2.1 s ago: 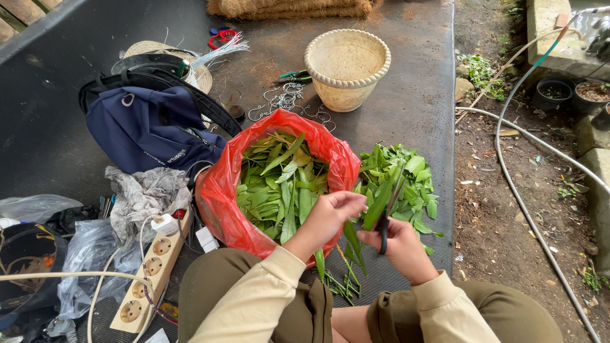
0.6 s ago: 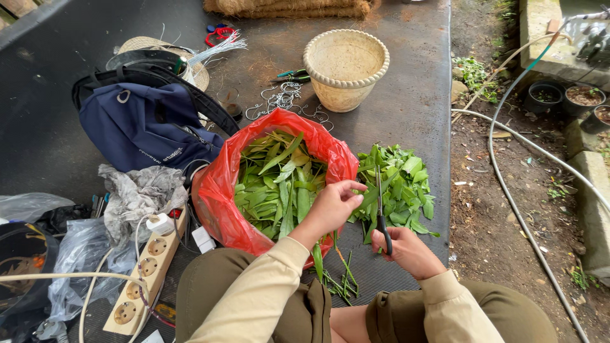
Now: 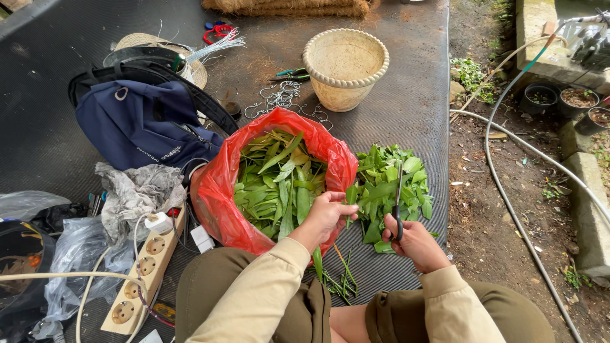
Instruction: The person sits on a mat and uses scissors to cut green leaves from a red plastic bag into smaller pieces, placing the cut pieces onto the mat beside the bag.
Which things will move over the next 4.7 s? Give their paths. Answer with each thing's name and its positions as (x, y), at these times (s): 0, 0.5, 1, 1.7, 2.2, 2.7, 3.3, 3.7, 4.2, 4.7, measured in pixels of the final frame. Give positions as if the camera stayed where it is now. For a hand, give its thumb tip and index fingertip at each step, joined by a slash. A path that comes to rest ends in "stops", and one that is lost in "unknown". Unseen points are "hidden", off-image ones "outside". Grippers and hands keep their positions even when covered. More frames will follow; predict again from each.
black-handled scissors: (397, 204) (386, 212) (376, 216) (377, 213) (380, 212) (373, 221) (383, 218) (383, 216) (380, 214) (378, 213)
green leaf: (351, 197) (339, 194) (350, 198) (352, 200) (352, 202) (360, 193) (366, 201) stops
left hand: (356, 205)/(349, 195) (345, 203)/(337, 194) (355, 209)/(350, 200) (358, 211)/(352, 202) (363, 217)/(344, 180) (355, 201)/(354, 194) (365, 203)/(364, 201) (369, 210)/(367, 205) (367, 209)/(366, 204) (364, 206)/(366, 205)
right hand: (386, 216)/(387, 239) (375, 220)/(382, 242) (364, 234)/(364, 242) (368, 233)/(368, 244) (368, 230)/(370, 241) (364, 241)/(368, 245) (374, 238)/(375, 250) (376, 237)/(375, 251) (369, 232)/(368, 246) (367, 232)/(373, 251)

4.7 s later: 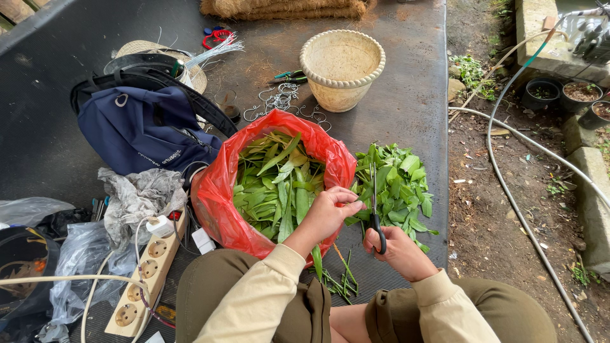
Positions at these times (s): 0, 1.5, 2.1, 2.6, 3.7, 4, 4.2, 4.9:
black-handled scissors: (375, 212) (429, 196) (394, 234) (435, 207) (419, 182) (419, 184) (418, 184) (356, 214)
green leaf: (362, 203) (362, 215) (362, 214) (365, 217) (371, 211) (369, 200) (352, 191) (352, 183)
left hand: (360, 205)/(362, 204) (361, 217)/(359, 213) (361, 210)/(359, 213) (363, 214)/(364, 212) (351, 208)/(358, 201) (360, 212)/(358, 204) (356, 203)/(355, 200) (350, 199)/(349, 195)
right hand: (364, 231)/(370, 250) (395, 201)/(392, 204) (359, 233)/(376, 212) (398, 203)/(399, 204) (386, 196)/(390, 190) (390, 192)/(397, 190) (389, 190)/(389, 194) (351, 224)/(346, 245)

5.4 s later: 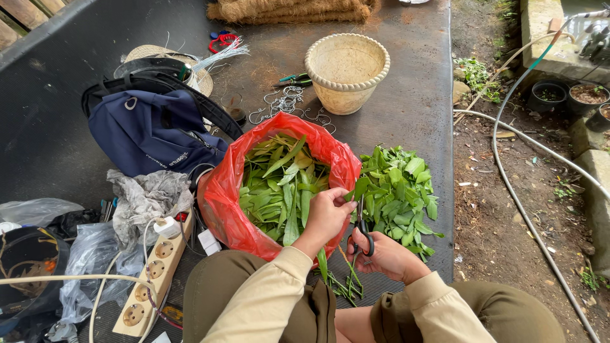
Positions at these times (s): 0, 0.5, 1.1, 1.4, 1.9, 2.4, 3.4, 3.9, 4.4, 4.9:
black-handled scissors: (360, 220) (379, 212) (380, 211) (380, 210) (380, 210) (428, 208) (367, 233) (370, 229) (383, 224) (382, 222)
green leaf: (358, 190) (377, 187) (383, 187) (383, 188) (378, 190) (362, 182) (357, 179) (357, 181) (372, 181) (377, 190)
left hand: (355, 204)/(354, 201) (373, 203)/(372, 200) (379, 201)/(377, 203) (376, 203)/(374, 204) (372, 201)/(370, 203) (365, 191)/(365, 185) (351, 205)/(353, 204) (352, 206)/(353, 206) (375, 194)/(375, 194) (377, 201)/(376, 204)
right hand: (355, 228)/(352, 252) (371, 214)/(369, 236) (375, 209)/(373, 234) (375, 208)/(371, 234) (377, 206)/(375, 233) (412, 200)/(409, 206) (352, 257)/(379, 252) (361, 254)/(387, 243) (370, 238)/(390, 257) (370, 233)/(392, 259)

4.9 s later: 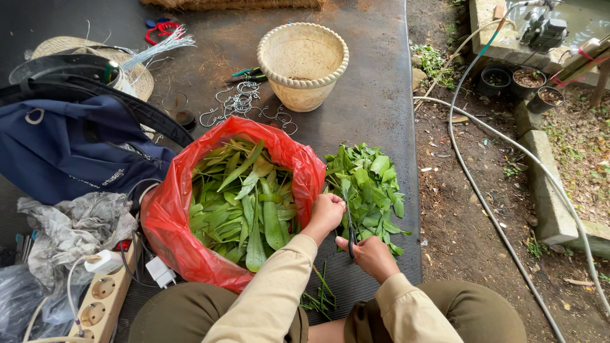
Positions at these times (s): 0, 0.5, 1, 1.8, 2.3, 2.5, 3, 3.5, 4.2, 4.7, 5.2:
black-handled scissors: (351, 227) (349, 227) (351, 219) (353, 222) (354, 221) (352, 221) (406, 214) (384, 242) (317, 272) (326, 257) (329, 249)
green leaf: (344, 190) (346, 187) (350, 180) (357, 187) (360, 191) (358, 190) (327, 177) (340, 173) (281, 217) (300, 226) (309, 225)
left hand: (344, 202)/(344, 205) (344, 202)/(342, 203) (348, 200)/(348, 198) (346, 204)/(346, 199) (347, 207)/(349, 202) (345, 206)/(346, 201) (334, 194)/(334, 191) (343, 199)/(338, 177) (305, 225)/(305, 227) (317, 236)/(316, 236) (325, 244)/(323, 235)
right hand: (339, 240)/(363, 265) (338, 238)/(356, 264) (341, 230)/(343, 252) (345, 227)/(352, 252) (348, 225)/(353, 253) (344, 228)/(351, 253) (383, 221)/(381, 213) (364, 251)/(367, 248) (307, 305)/(305, 283) (315, 286)/(307, 279) (316, 275)/(313, 280)

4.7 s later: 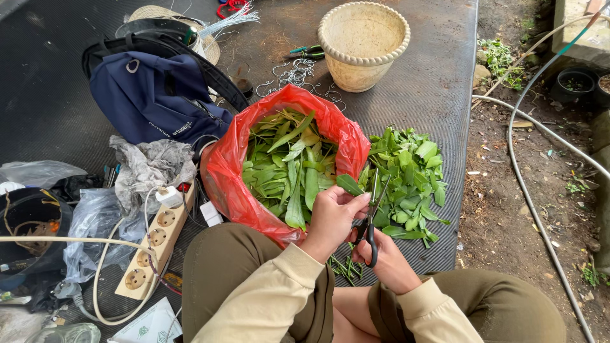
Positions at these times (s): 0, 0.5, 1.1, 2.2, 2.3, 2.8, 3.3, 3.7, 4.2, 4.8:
black-handled scissors: (370, 220) (373, 214) (368, 219) (410, 217) (460, 212) (505, 216) (358, 236) (360, 215) (376, 208) (374, 206)
green leaf: (351, 186) (359, 186) (353, 181) (356, 188) (367, 184) (389, 163) hidden hidden hidden hidden
left hand: (366, 196)/(365, 198) (372, 205)/(371, 197) (363, 193)/(365, 190) (350, 189)/(361, 175) (361, 191)/(365, 188) (390, 166)/(386, 156) (368, 230)/(367, 220) (362, 222)/(352, 193) (300, 187)/(283, 169) (260, 154)/(258, 142)
right hand: (357, 241)/(349, 239) (358, 235)/(353, 241) (353, 239)/(349, 242) (394, 217)/(396, 215) (443, 205)/(446, 201) (468, 210)/(465, 210) (351, 258)/(350, 243) (356, 248)/(361, 244) (369, 235)/(361, 233) (367, 235)/(360, 231)

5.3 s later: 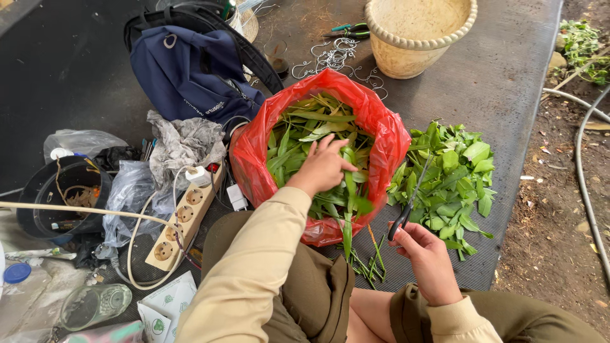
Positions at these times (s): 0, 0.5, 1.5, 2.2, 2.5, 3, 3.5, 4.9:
black-handled scissors: (408, 207) (414, 205) (450, 200) (445, 231) (415, 222) stops
long broad green leaf: hidden (310, 117) (398, 183) (409, 207) (393, 203) (376, 235) (374, 239) (391, 192)
left hand: (338, 174)/(355, 172) (299, 117)/(304, 114) (315, 155)/(298, 118) (402, 184)/(404, 183) (405, 183)/(403, 180) (408, 196)/(404, 195) (408, 198)/(403, 201) (402, 183)/(403, 184)
right hand: (399, 231)/(391, 231) (401, 232)/(396, 226) (433, 223)/(447, 209) (424, 241)/(429, 231) (400, 249)/(404, 249) (405, 249)/(405, 250) (402, 252)/(402, 256) (402, 250)/(400, 249)

